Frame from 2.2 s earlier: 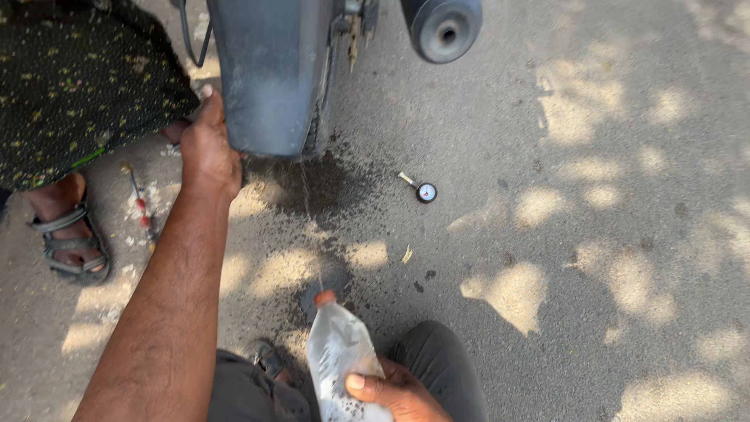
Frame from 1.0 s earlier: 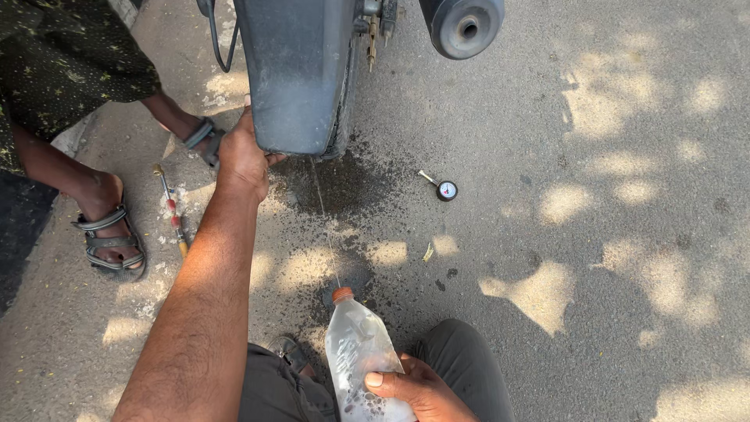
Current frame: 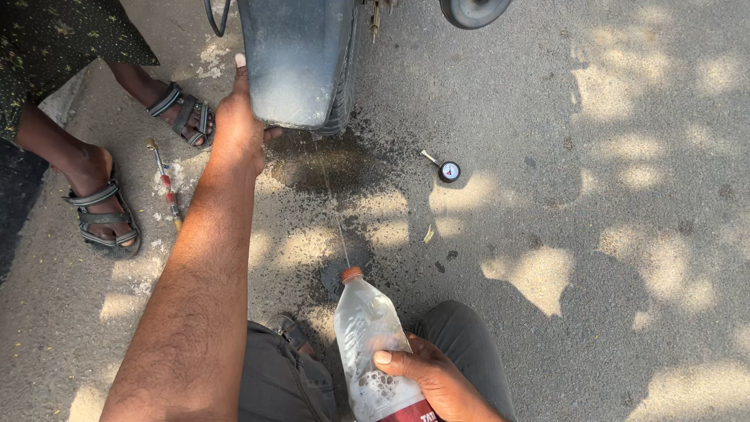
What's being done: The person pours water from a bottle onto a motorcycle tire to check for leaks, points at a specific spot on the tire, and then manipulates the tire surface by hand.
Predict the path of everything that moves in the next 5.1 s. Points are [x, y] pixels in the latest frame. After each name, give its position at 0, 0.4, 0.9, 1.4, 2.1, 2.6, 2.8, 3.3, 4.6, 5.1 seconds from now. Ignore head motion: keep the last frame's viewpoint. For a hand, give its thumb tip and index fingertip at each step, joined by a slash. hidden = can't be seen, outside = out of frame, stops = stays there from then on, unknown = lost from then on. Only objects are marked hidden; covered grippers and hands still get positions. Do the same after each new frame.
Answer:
motorcycle wheel with black tire: [346, 73] [347, 76] [343, 75] [342, 84] [340, 86] [336, 87] [335, 94] [340, 92] [336, 100] [337, 103]
left hand: [238, 64]/[263, 81] [260, 77]/[276, 77] [240, 61]/[271, 73] [225, 55]/[253, 61] [243, 71]/[269, 79] [223, 59]/[246, 60] [212, 48]/[234, 52] [238, 60]/[259, 70] [237, 61]/[257, 64] [244, 65]/[275, 70]

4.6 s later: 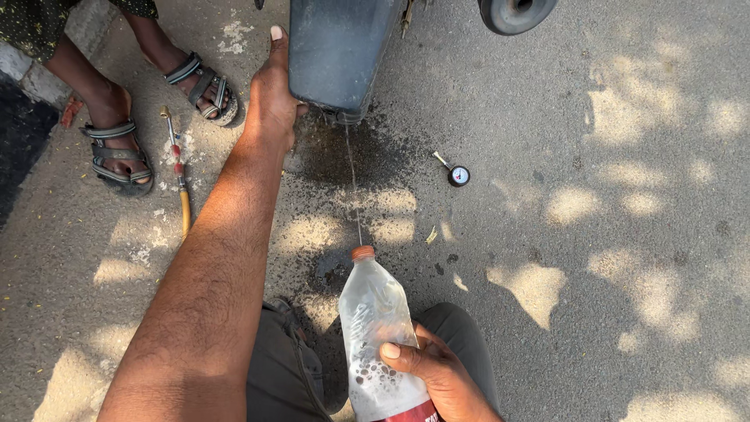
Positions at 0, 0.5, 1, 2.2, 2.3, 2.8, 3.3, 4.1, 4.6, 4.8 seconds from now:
left hand: [274, 37]/[291, 44] [281, 43]/[308, 52] [261, 21]/[275, 19] [267, 32]/[282, 35] [263, 22]/[280, 24] [264, 29]/[286, 43] [283, 39]/[305, 51] [269, 28]/[290, 26] [279, 32]/[298, 41] [277, 30]/[294, 34]

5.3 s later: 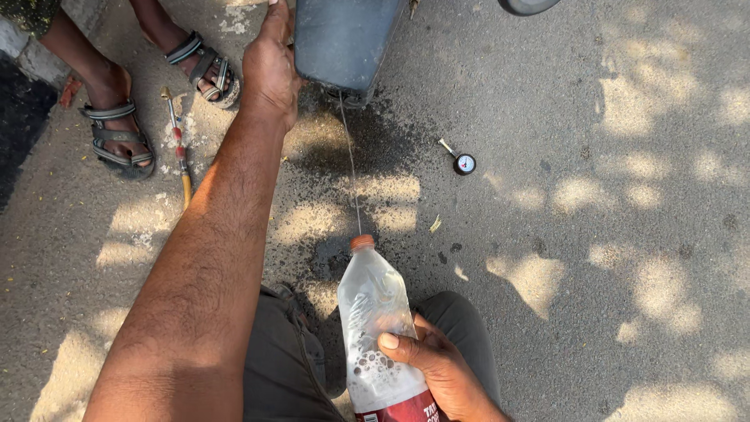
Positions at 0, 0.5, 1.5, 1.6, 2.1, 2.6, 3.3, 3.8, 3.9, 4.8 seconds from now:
left hand: [272, 5]/outside [280, 8]/[297, 22] [272, 3]/outside [274, 3]/[290, 3] [280, 13]/[291, 17] [279, 8]/[300, 13] [276, 9]/[291, 13] [274, 7]/[297, 10] [270, 6]/[294, 3] [281, 4]/[293, 23]

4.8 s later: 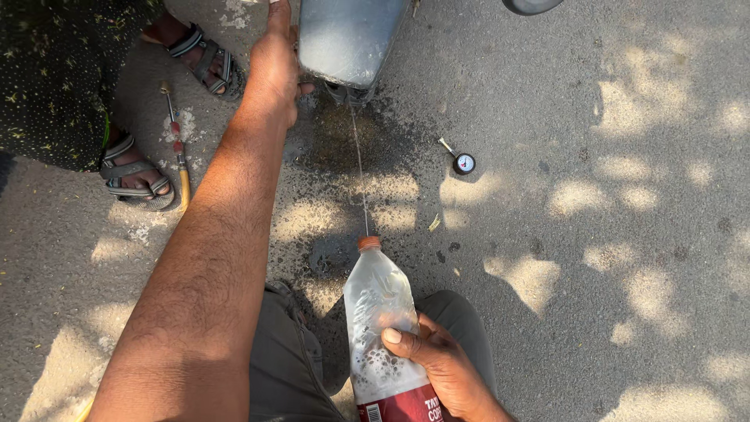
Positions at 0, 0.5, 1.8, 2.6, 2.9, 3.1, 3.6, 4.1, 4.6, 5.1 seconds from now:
clear plastic bottle with orange cap and red label: [388, 336] [385, 335] [389, 335] [383, 336] [383, 335] [388, 333] [394, 327] [389, 327] [397, 317] [404, 304]
motorcycle wheel with black tire: [371, 80] [372, 78] [375, 65] [380, 66] [380, 66] [379, 65] [378, 60] [376, 62] [390, 50] [387, 51]
left hand: [279, 0]/[291, 19] [290, 1]/[302, 7] outside outside [280, 2]/[292, 9] outside outside [316, 67]/[308, 51] [360, 106]/[337, 75] [357, 94]/[332, 66]
right hand: [392, 332]/[381, 320] [391, 336]/[382, 322] [395, 337]/[383, 322] [391, 334]/[381, 321] [391, 330]/[381, 320] [396, 329]/[386, 317] [398, 324]/[389, 311] [398, 330]/[385, 315] [402, 317]/[390, 301] [404, 306]/[393, 285]

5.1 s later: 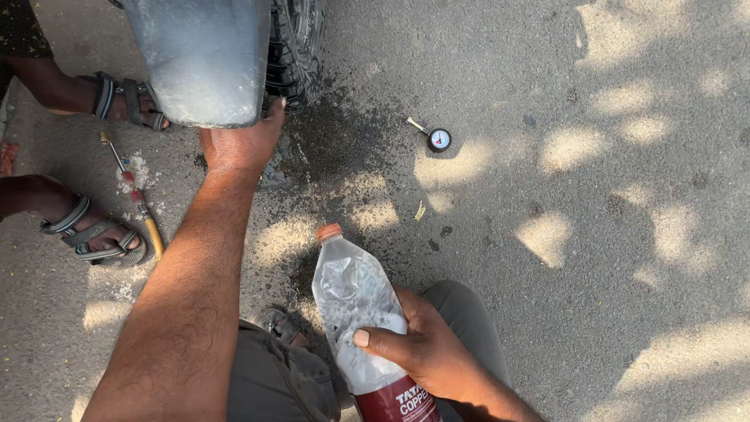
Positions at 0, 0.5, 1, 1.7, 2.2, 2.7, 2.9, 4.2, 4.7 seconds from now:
clear plastic bottle with orange cap and red label: [367, 328] [455, 225] [502, 204] [501, 210] stops
motorcycle wheel with black tire: [298, 49] [299, 52] [286, 46] [289, 43] [290, 37] [283, 38] [292, 29] [306, 14] [307, 18]
left hand: [281, 105]/[245, 83] [276, 92]/[235, 73] [250, 85]/[220, 74] [262, 70]/[215, 64] [255, 81]/[206, 42] [252, 88]/[212, 63] [261, 87]/[214, 47] [292, 109]/[233, 66] [289, 104]/[243, 66]
right hand: [362, 336]/[356, 307] [437, 241]/[458, 211] [485, 215]/[510, 202] [447, 270]/[458, 260] [435, 278]/[445, 267] stops

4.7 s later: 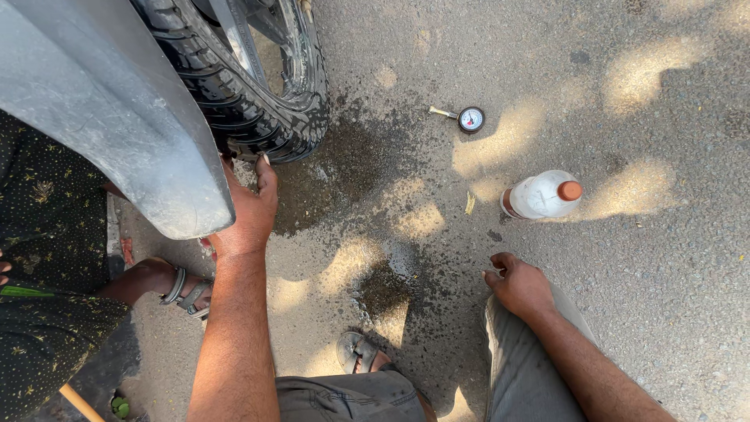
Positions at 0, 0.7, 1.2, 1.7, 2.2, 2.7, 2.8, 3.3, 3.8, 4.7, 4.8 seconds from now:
motorcycle wheel with black tire: [247, 70] [250, 71] [250, 75] [254, 80] [250, 82] [256, 87] [258, 88] [258, 90] [275, 95] stops
left hand: [264, 163]/[208, 147] [259, 162]/[237, 157] [259, 156]/[250, 144] [267, 158]/[248, 144] [268, 163]/[244, 143] [260, 155]/[246, 142] [259, 155]/[246, 143] [261, 154]/[248, 141] [272, 149]/[268, 144] [259, 158]/[265, 155] [260, 159]/[264, 156]
right hand: [486, 276]/[498, 260] [486, 275]/[498, 259] [487, 276]/[498, 260] [487, 278]/[499, 262] [482, 278]/[492, 262] [486, 276]/[496, 260] [486, 276]/[497, 260] [486, 276]/[498, 260] [385, 235]/[387, 215] [265, 145]/[279, 147] [267, 144]/[280, 146]

